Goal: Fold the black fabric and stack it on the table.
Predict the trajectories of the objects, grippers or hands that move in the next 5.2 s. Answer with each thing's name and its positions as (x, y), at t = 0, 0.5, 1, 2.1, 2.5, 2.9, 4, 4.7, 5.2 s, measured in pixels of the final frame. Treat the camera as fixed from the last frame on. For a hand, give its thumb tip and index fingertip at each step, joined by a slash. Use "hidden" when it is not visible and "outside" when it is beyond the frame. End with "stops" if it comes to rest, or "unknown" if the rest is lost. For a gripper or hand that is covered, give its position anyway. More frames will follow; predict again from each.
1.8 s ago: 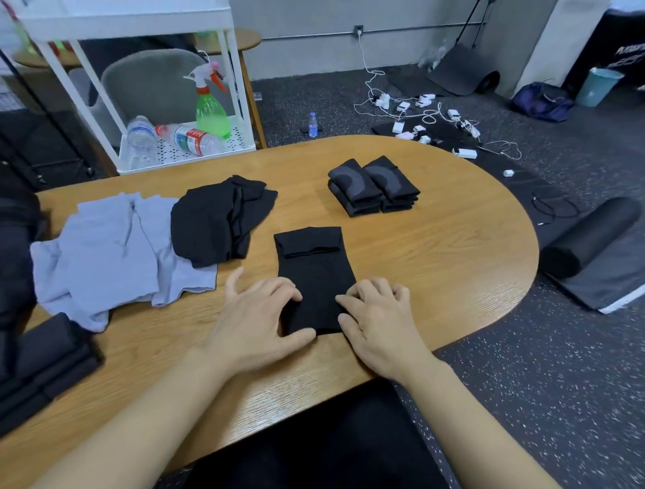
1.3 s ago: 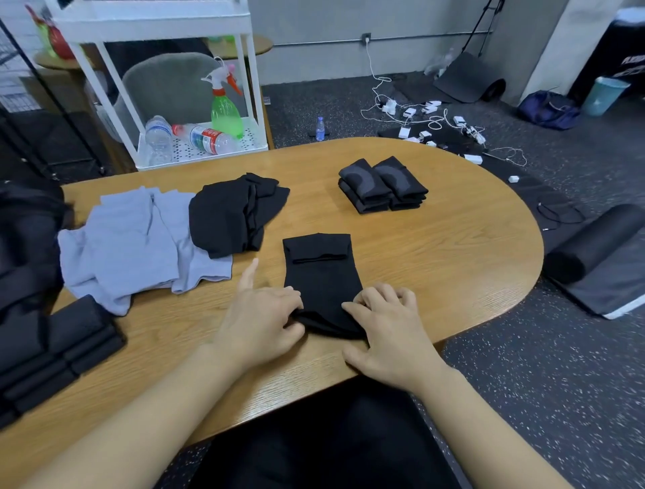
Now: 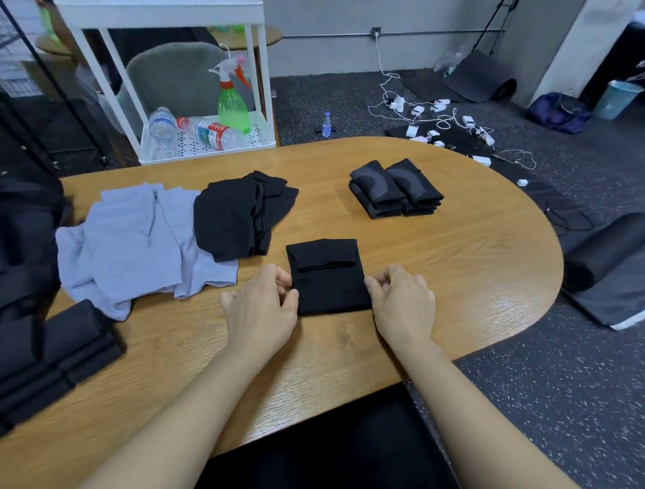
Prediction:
black knee sleeve with grey ring: (328, 276) (328, 271) (329, 278) (329, 258) (330, 259) (334, 244) (339, 259) (341, 213) (345, 192)
left hand: (290, 282)/(287, 278) (334, 311)/(331, 273) (310, 298)/(321, 272) (308, 245)/(299, 261) (301, 242)/(288, 235) (331, 235)/(327, 215) (331, 271)/(321, 253) (326, 215)/(326, 208) (333, 193)/(332, 191)
right hand: (370, 270)/(378, 277) (331, 321)/(336, 274) (342, 315)/(350, 273) (352, 244)/(370, 254) (359, 236)/(370, 256) (329, 269)/(321, 242) (356, 270)/(353, 252) (352, 250)/(348, 236) (350, 230)/(352, 219)

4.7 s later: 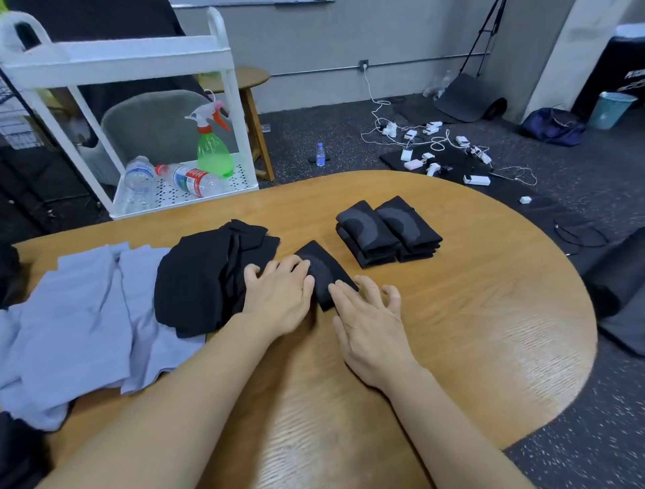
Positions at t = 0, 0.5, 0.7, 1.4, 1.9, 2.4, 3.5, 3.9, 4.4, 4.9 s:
black knee sleeve with grey ring: (322, 270) (328, 245) (325, 244) (322, 252) stops
black knee sleeve with grey ring: (193, 281) (193, 281) (193, 281) (204, 282) (209, 276) (197, 242) (304, 389) (301, 393) (300, 381) (290, 377)
left hand: (308, 271)/(309, 260) (316, 243)/(317, 238) (317, 247)/(314, 236) (158, 257)/(166, 244) (165, 239)/(176, 223) (134, 222)/(157, 186) (278, 320)/(276, 304) (281, 358)/(271, 302) (272, 355)/(263, 302) (290, 423)/(286, 361)
right hand: (339, 314)/(336, 293) (337, 286)/(340, 270) (337, 285)/(341, 269) (220, 238)/(221, 235) (219, 228)/(215, 222) (234, 233)/(229, 206) (305, 320)/(303, 288) (290, 347)/(304, 295) (311, 340)/(326, 297) (281, 406)/(304, 347)

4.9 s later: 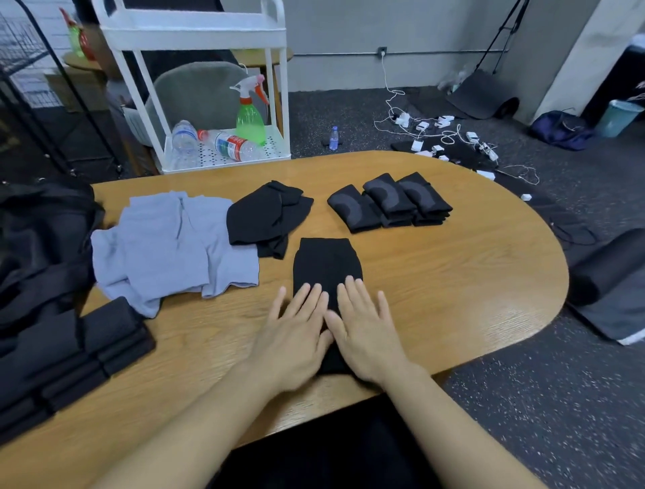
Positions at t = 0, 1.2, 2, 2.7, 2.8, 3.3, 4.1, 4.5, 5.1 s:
black knee sleeve with grey ring: (329, 297) (334, 305) (331, 284) (334, 286) (333, 275) (335, 284) (351, 281) (332, 270) (351, 278)
left hand: (334, 320)/(328, 284) (314, 371)/(319, 354) (321, 287)/(298, 311) (304, 291)/(303, 286) (335, 309)/(334, 277) (341, 332)/(323, 289) (317, 290)/(310, 283) (361, 288)/(348, 273) (350, 296)/(348, 285)
right hand: (328, 307)/(341, 276) (362, 381)/(342, 326) (357, 293)/(364, 305) (378, 300)/(371, 294) (347, 324)/(339, 295) (357, 334)/(356, 290) (337, 339)/(337, 317) (369, 270)/(359, 266) (375, 302)/(384, 295)

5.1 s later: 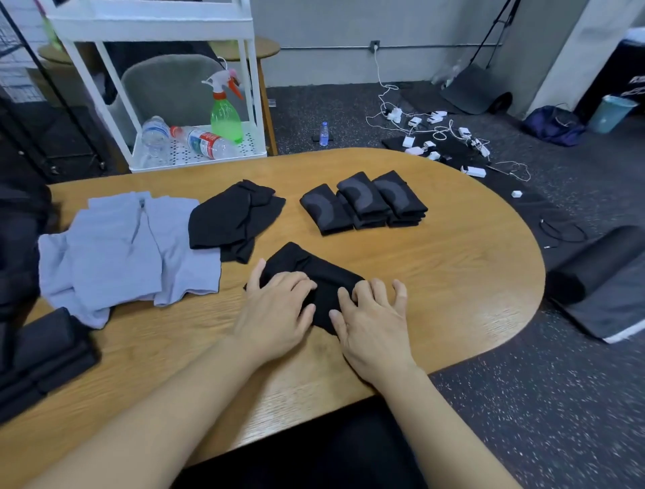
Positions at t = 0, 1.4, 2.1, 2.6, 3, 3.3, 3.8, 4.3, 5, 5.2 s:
black knee sleeve with grey ring: (315, 284) (312, 300) (312, 279) (312, 277) (310, 278) (309, 274) (311, 283) (312, 295) (313, 278) (313, 277)
left hand: (312, 303)/(313, 291) (300, 359)/(306, 329) (298, 274)/(285, 286) (290, 277)/(283, 283) (284, 287)/(295, 275) (304, 312)/(307, 274) (289, 306)/(298, 291) (298, 331)/(303, 304) (289, 261)/(278, 254) (281, 257)/(270, 246)
right hand: (338, 309)/(351, 302) (342, 358)/(331, 320) (337, 281)/(342, 292) (341, 279)/(352, 290) (341, 286)/(343, 288) (310, 324)/(317, 279) (328, 321)/(334, 304) (336, 326)/(332, 313) (339, 250)/(349, 249) (347, 244)/(357, 247)

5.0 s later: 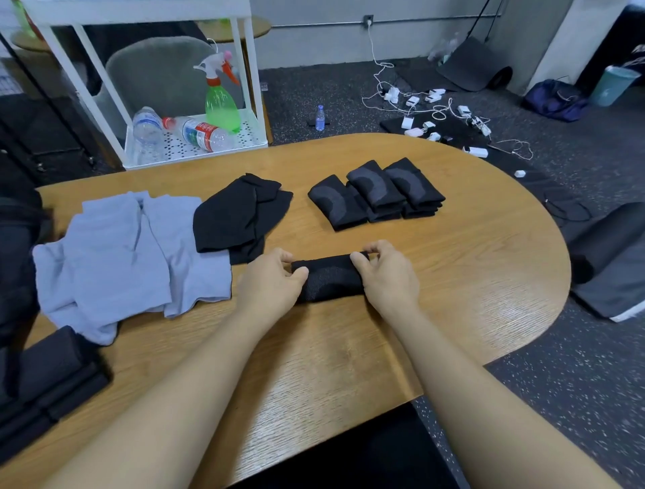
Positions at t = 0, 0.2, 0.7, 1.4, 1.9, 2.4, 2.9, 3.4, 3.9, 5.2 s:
black knee sleeve with grey ring: (330, 278) (330, 277) (333, 268) (328, 275) (334, 277) (342, 243) (344, 190) (345, 194) (338, 188) (340, 193)
black knee sleeve: (225, 216) (225, 216) (225, 216) (225, 216) (225, 216) (225, 216) (225, 216) (225, 216) (225, 216) (250, 214)
left hand: (304, 262)/(291, 254) (296, 258)/(282, 247) (343, 280)/(328, 249) (308, 282)/(294, 260) (308, 272)/(294, 280) (320, 211)/(303, 200) (330, 157)/(348, 160) (341, 166)/(348, 163) (342, 195)/(344, 181) (238, 211)/(238, 201)
right hand: (356, 247)/(366, 245) (365, 241)/(374, 242) (337, 301)/(328, 263) (346, 278)/(357, 251) (357, 256)/(362, 259) (366, 233)/(373, 227) (359, 200)/(368, 199) (366, 184)/(366, 186) (359, 208)/(362, 208) (276, 190)/(276, 194)

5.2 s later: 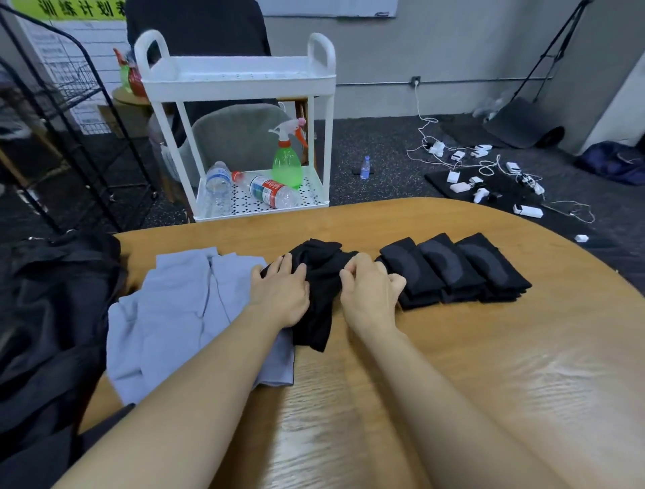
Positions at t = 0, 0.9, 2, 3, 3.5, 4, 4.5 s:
black knee sleeve: (314, 282) (390, 350) (372, 415) (372, 410) (374, 418) (381, 424) (375, 391)
left hand: (303, 279)/(302, 266) (338, 262)/(342, 251) (346, 337)/(340, 304) (350, 382)/(352, 375) (367, 487)/(345, 396) outside (361, 435)/(357, 443)
right hand: (349, 264)/(349, 270) (444, 273)/(452, 291) (389, 338)/(388, 303) (397, 396)/(404, 348) outside/(409, 399) outside/(412, 447) (416, 442)/(413, 437)

